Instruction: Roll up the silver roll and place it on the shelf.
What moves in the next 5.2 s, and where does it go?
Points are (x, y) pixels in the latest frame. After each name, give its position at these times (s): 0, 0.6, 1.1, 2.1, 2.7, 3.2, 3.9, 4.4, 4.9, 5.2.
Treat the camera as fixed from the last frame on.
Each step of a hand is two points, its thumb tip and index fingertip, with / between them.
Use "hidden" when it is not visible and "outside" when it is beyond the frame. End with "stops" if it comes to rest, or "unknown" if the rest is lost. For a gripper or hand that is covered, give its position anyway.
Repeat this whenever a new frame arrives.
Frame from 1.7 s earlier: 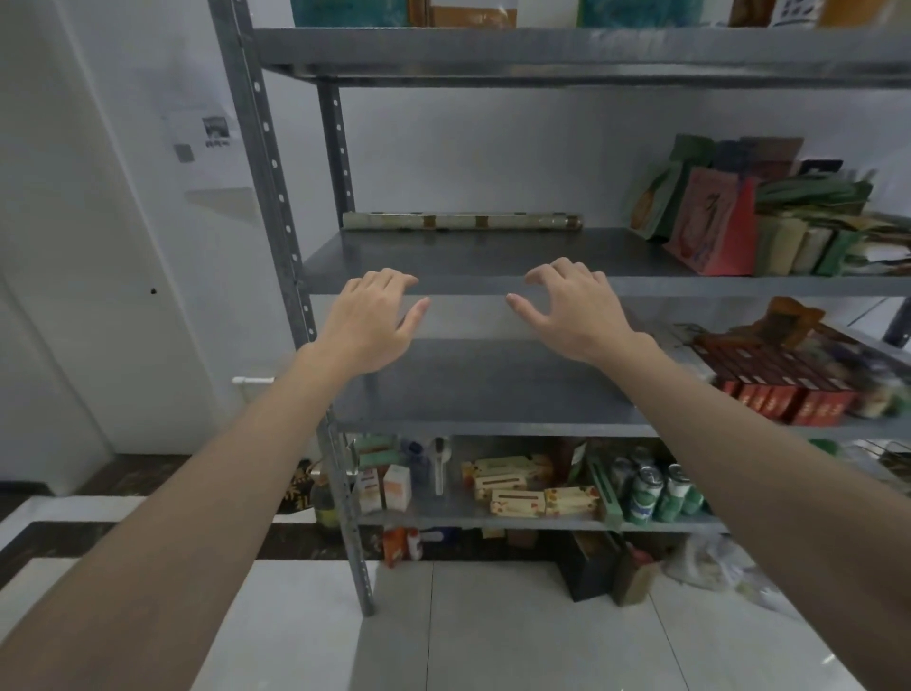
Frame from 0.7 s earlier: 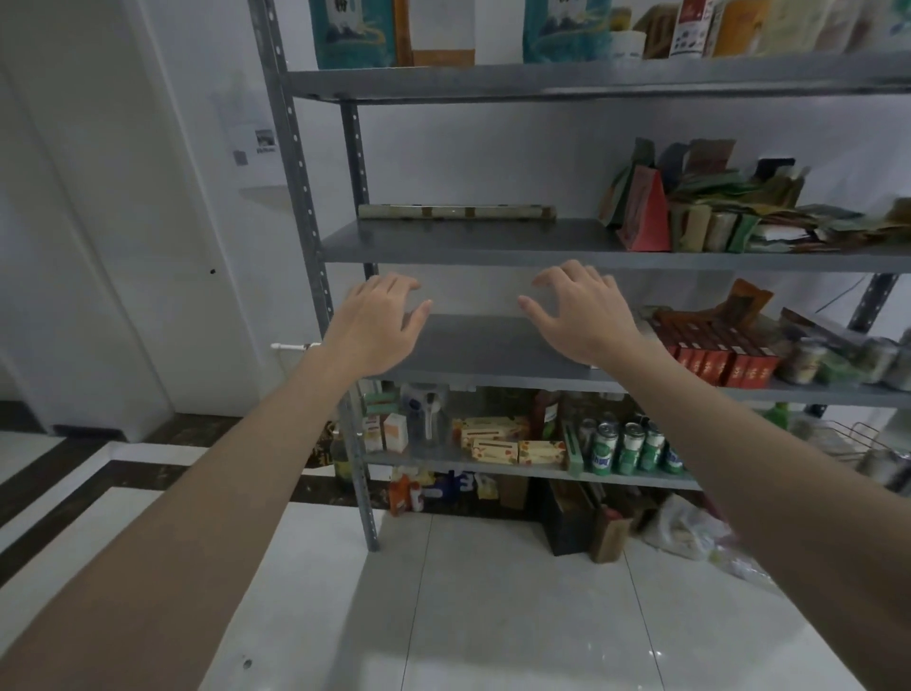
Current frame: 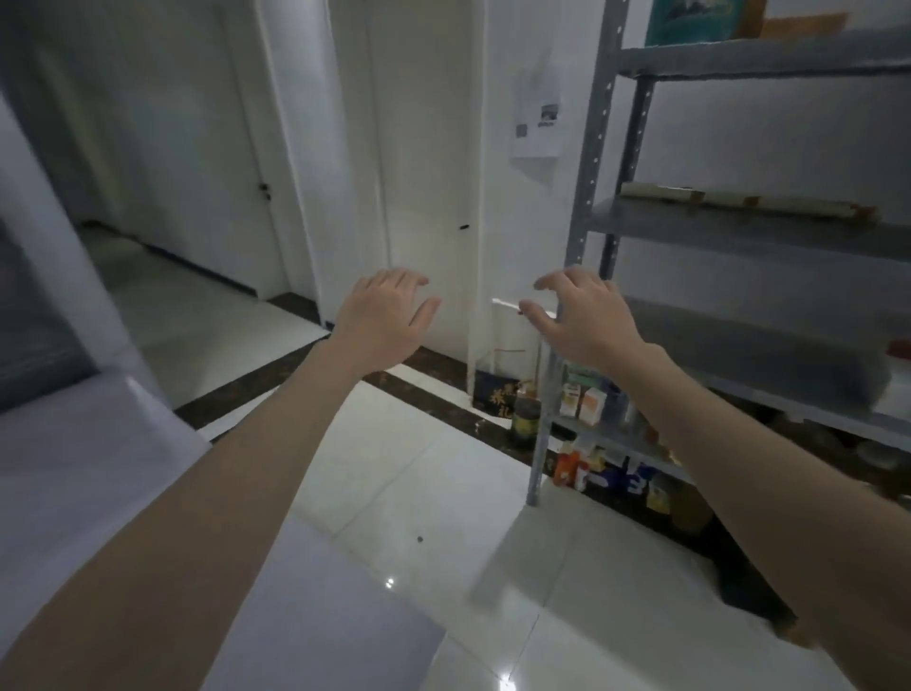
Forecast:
silver foil sheet with white backing: (214, 549) (214, 549) (214, 549) (214, 549) (214, 549) (214, 549) (214, 549) outside outside outside
left hand: (432, 297)/(420, 283) (76, 399)/(57, 384) outside outside outside outside outside outside outside outside
right hand: (521, 299)/(536, 283) (201, 353)/(223, 327) (115, 448)/(133, 421) (118, 654)/(137, 612) outside outside outside outside outside outside

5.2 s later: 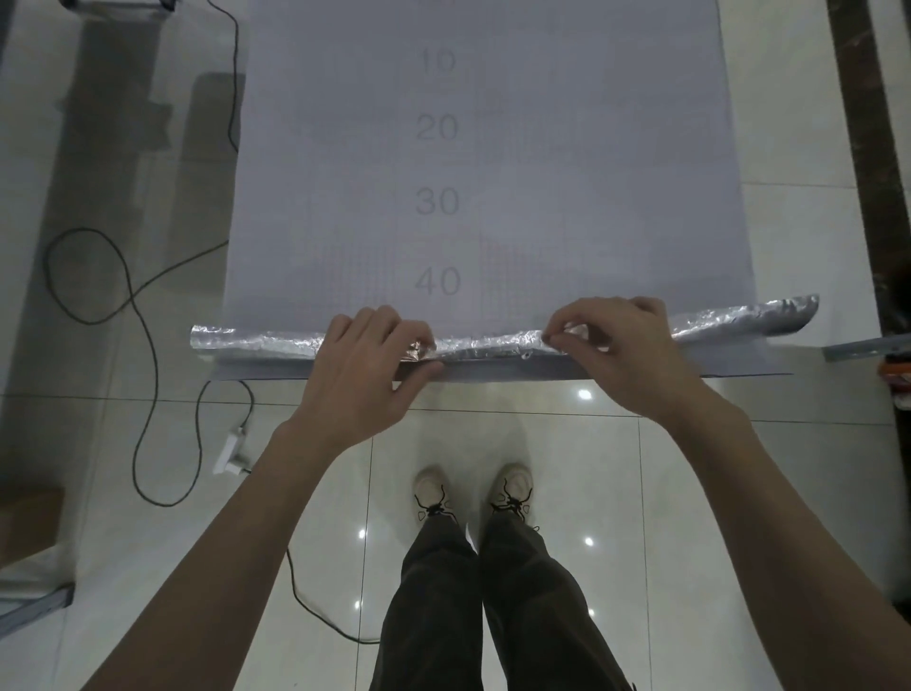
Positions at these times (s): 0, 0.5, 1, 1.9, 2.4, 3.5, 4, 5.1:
silver foil sheet with white backing: (490, 271) (488, 292) (486, 307) (483, 296) (486, 298) stops
left hand: (437, 357)/(420, 342) (428, 333)/(402, 334) (399, 320)/(388, 316) (337, 290)/(303, 324) (318, 266)/(298, 278) (403, 301)/(388, 292) (411, 301)/(388, 288) (404, 305)/(385, 287)
right hand: (552, 332)/(550, 335) (573, 339)/(571, 331) (576, 320)/(585, 328) (565, 298)/(595, 301) (564, 298)/(598, 295) (582, 289)/(611, 274) (589, 298)/(604, 279) (578, 319)/(606, 290)

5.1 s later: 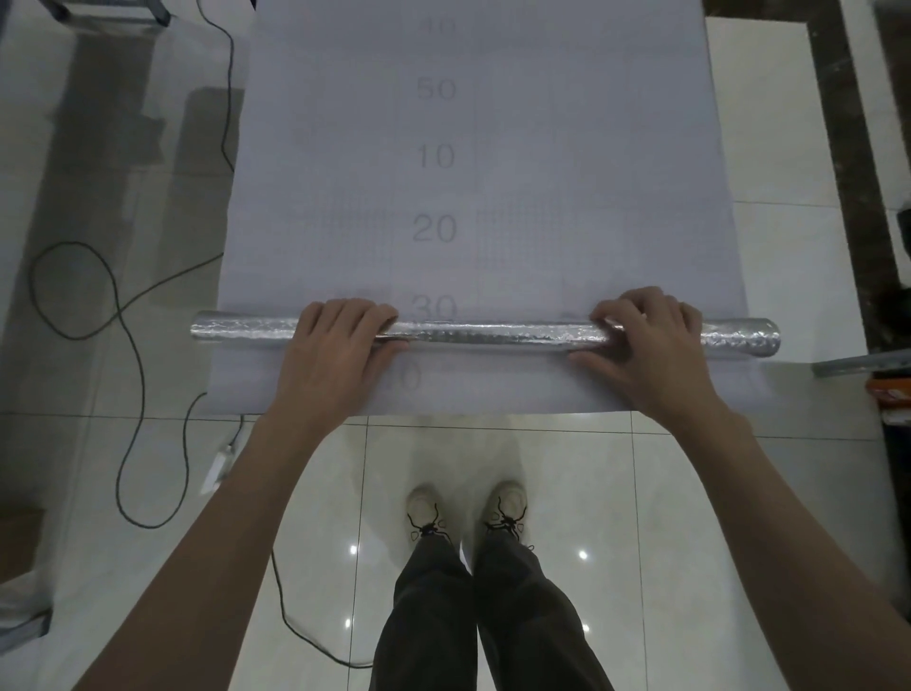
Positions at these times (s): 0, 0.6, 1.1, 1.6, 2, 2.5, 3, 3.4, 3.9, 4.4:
left hand: (399, 334)/(380, 314) (403, 333)/(380, 304) (403, 325)/(380, 301) (404, 329)/(374, 309) (402, 332)/(372, 302) (407, 326)/(373, 313) (404, 325)/(376, 311) (404, 331)/(376, 309) (405, 340)/(369, 305) (404, 336)/(374, 294)
right hand: (574, 348)/(602, 318) (584, 328)/(605, 312) (584, 342)/(614, 304) (582, 344)/(613, 311) (580, 347)/(608, 302) (585, 356)/(623, 315) (589, 347)/(627, 321) (590, 353)/(625, 317) (594, 336)/(627, 319) (597, 331)/(630, 314)

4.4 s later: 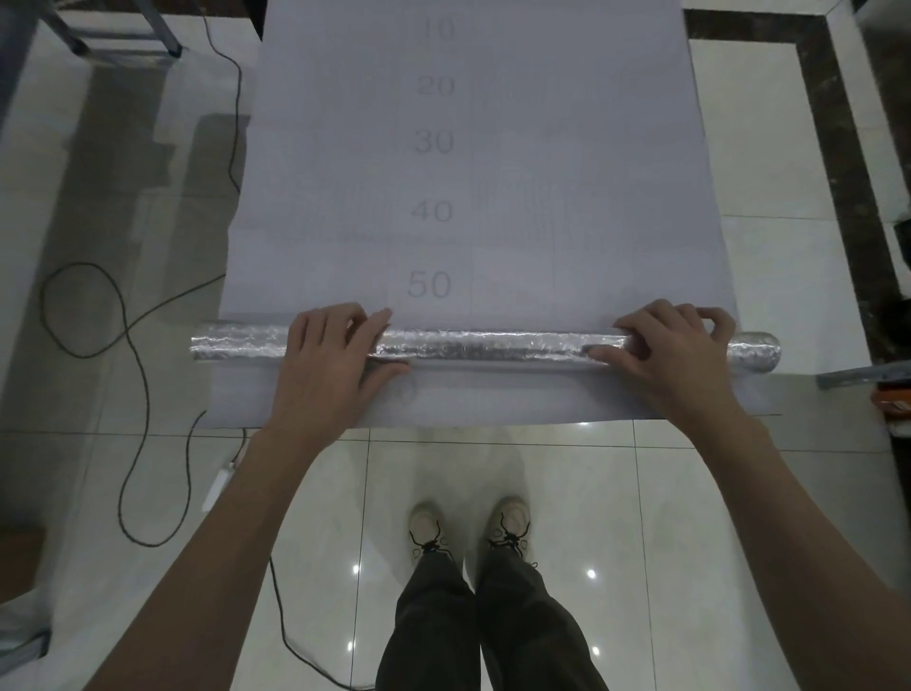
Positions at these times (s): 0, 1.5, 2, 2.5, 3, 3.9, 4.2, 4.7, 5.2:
right hand: (590, 345)/(623, 328) (579, 356)/(601, 318) (578, 357)/(604, 316) (576, 350)/(603, 323) (573, 357)/(601, 314) (583, 351)/(611, 316) (584, 365)/(612, 322) (583, 360)/(608, 314) (589, 353)/(611, 317)

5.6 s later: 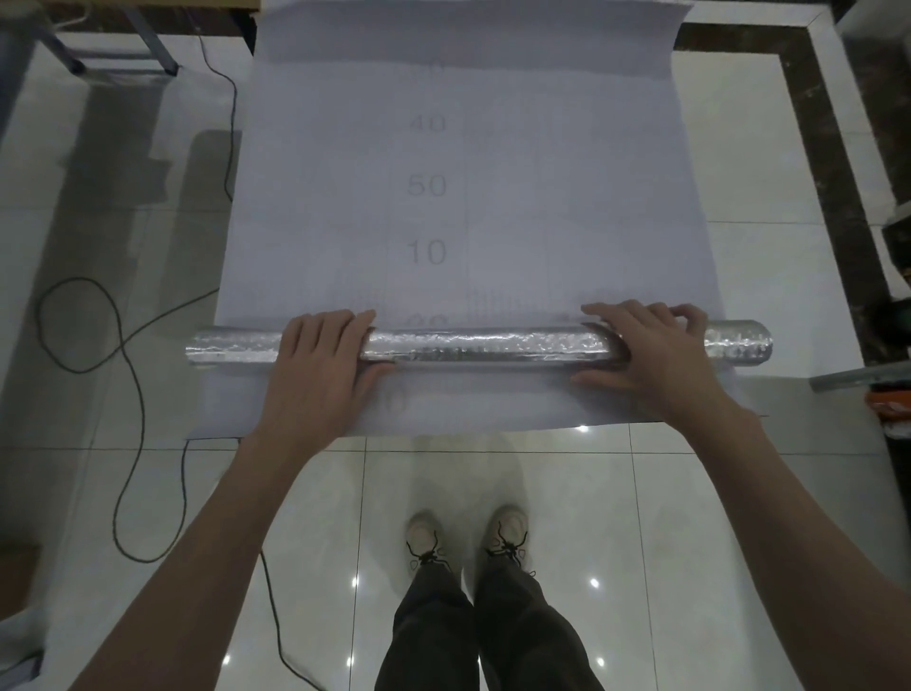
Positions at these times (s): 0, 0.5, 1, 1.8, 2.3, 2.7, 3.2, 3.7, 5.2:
right hand: (571, 369)/(592, 319) (569, 355)/(594, 325) (563, 361)/(592, 321) (567, 350)/(598, 320) (560, 360)/(590, 316) (559, 356)/(588, 312) (560, 353)/(590, 322) (555, 353)/(583, 310) (551, 349)/(585, 312)

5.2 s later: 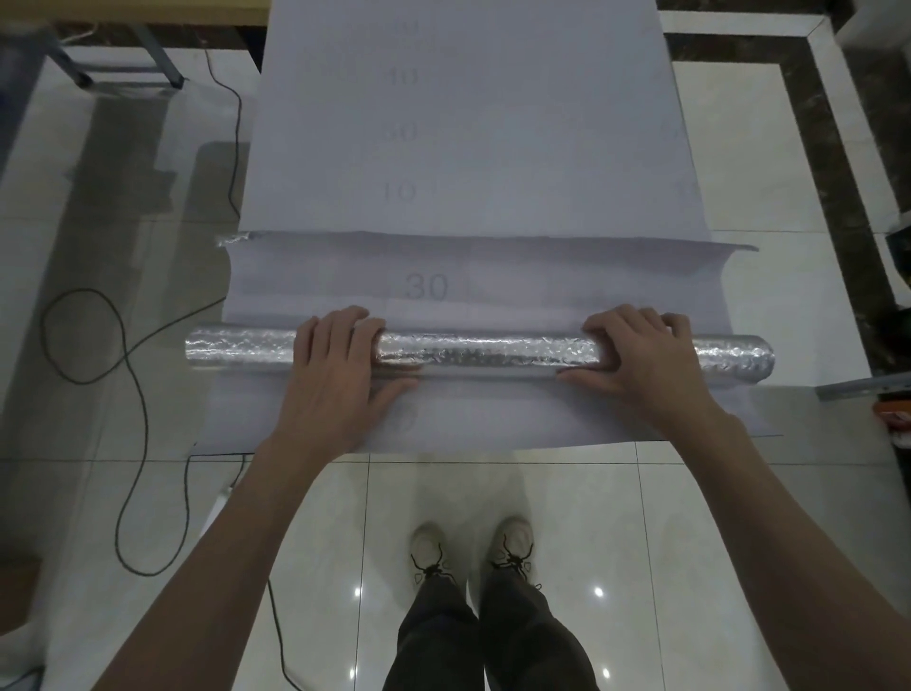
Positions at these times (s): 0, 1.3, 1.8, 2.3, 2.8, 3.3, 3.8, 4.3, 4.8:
silver foil sheet with white backing: (480, 350) (486, 344) (482, 342) (479, 333) (476, 331) (472, 309) (465, 59) hidden hidden
left hand: (404, 364)/(368, 323) (398, 351)/(369, 317) (403, 363)/(366, 315) (402, 339)/(369, 314) (388, 300)/(363, 317) (379, 271)/(353, 295) outside/(207, 1) unknown
right hand: (560, 367)/(594, 329) (563, 361)/(602, 317) (564, 356)/(603, 317) (565, 341)/(604, 307) (594, 290)/(609, 307) (618, 264)/(625, 290) outside/(804, 35) unknown

